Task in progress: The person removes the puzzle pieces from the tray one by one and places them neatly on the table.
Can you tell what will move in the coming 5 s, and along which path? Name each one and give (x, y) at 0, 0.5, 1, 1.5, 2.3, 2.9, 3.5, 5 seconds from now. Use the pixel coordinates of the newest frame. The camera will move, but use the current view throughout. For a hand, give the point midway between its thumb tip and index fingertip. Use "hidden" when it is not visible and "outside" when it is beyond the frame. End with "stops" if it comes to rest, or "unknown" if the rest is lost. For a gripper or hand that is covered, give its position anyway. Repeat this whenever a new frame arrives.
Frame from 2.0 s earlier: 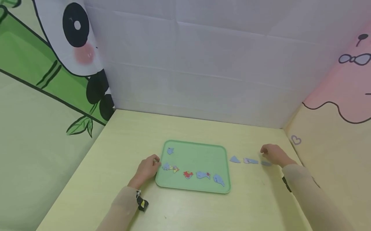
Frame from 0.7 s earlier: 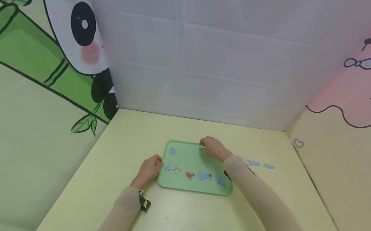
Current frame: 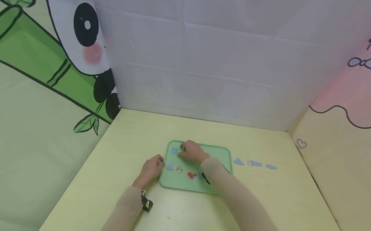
small blue star-shaped puzzle piece: (174, 151) (174, 151) (175, 150) (174, 150) (188, 148) (199, 145) (217, 142) (270, 151)
right hand: (174, 150) (170, 151) (171, 150) (171, 148) (184, 145) (195, 141) (213, 139) (266, 148)

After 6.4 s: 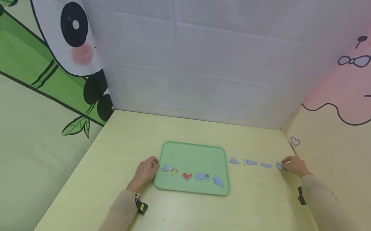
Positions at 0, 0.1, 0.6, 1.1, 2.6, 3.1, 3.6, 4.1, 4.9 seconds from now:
right hand: (276, 164) (276, 164) (275, 163) (275, 163) (260, 148) (242, 142) (217, 143) (197, 147) (181, 155)

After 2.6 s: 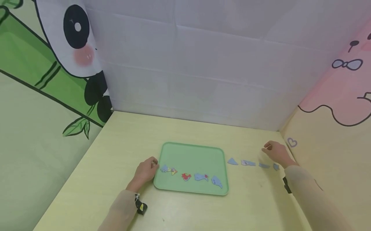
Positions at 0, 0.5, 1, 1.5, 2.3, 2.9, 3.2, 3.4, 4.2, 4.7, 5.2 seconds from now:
right hand: (258, 148) (240, 143) (216, 144) (196, 147) (180, 156) (170, 165) (169, 167) (168, 167) (168, 168) (168, 166) (169, 164)

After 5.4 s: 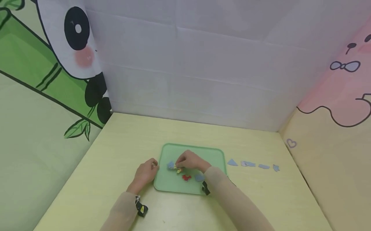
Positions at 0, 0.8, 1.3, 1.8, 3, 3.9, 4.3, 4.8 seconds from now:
blue and yellow puzzle piece: (174, 167) (198, 164) (211, 162) (225, 165) (237, 177) stops
right hand: (171, 165) (194, 162) (208, 160) (221, 164) (232, 175) (232, 175) (227, 170) (209, 168)

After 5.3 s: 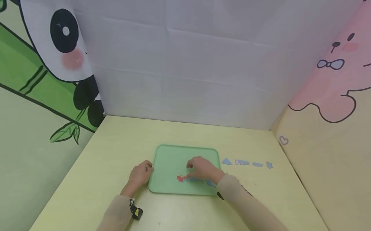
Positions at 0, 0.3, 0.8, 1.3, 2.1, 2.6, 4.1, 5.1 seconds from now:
red crab puzzle piece: (181, 179) (181, 179) (180, 178) (179, 177) (182, 177) (196, 173) (239, 174) (246, 181)
right hand: (182, 173) (176, 177) (174, 179) (174, 178) (175, 175) (190, 169) (233, 170) (239, 177)

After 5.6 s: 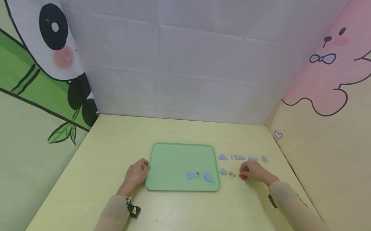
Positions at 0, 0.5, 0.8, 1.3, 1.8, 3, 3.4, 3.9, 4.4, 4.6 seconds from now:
right hand: (236, 172) (228, 167) (222, 164) (208, 164) (192, 172) (185, 176) (186, 176) (186, 177) (189, 175) (191, 174)

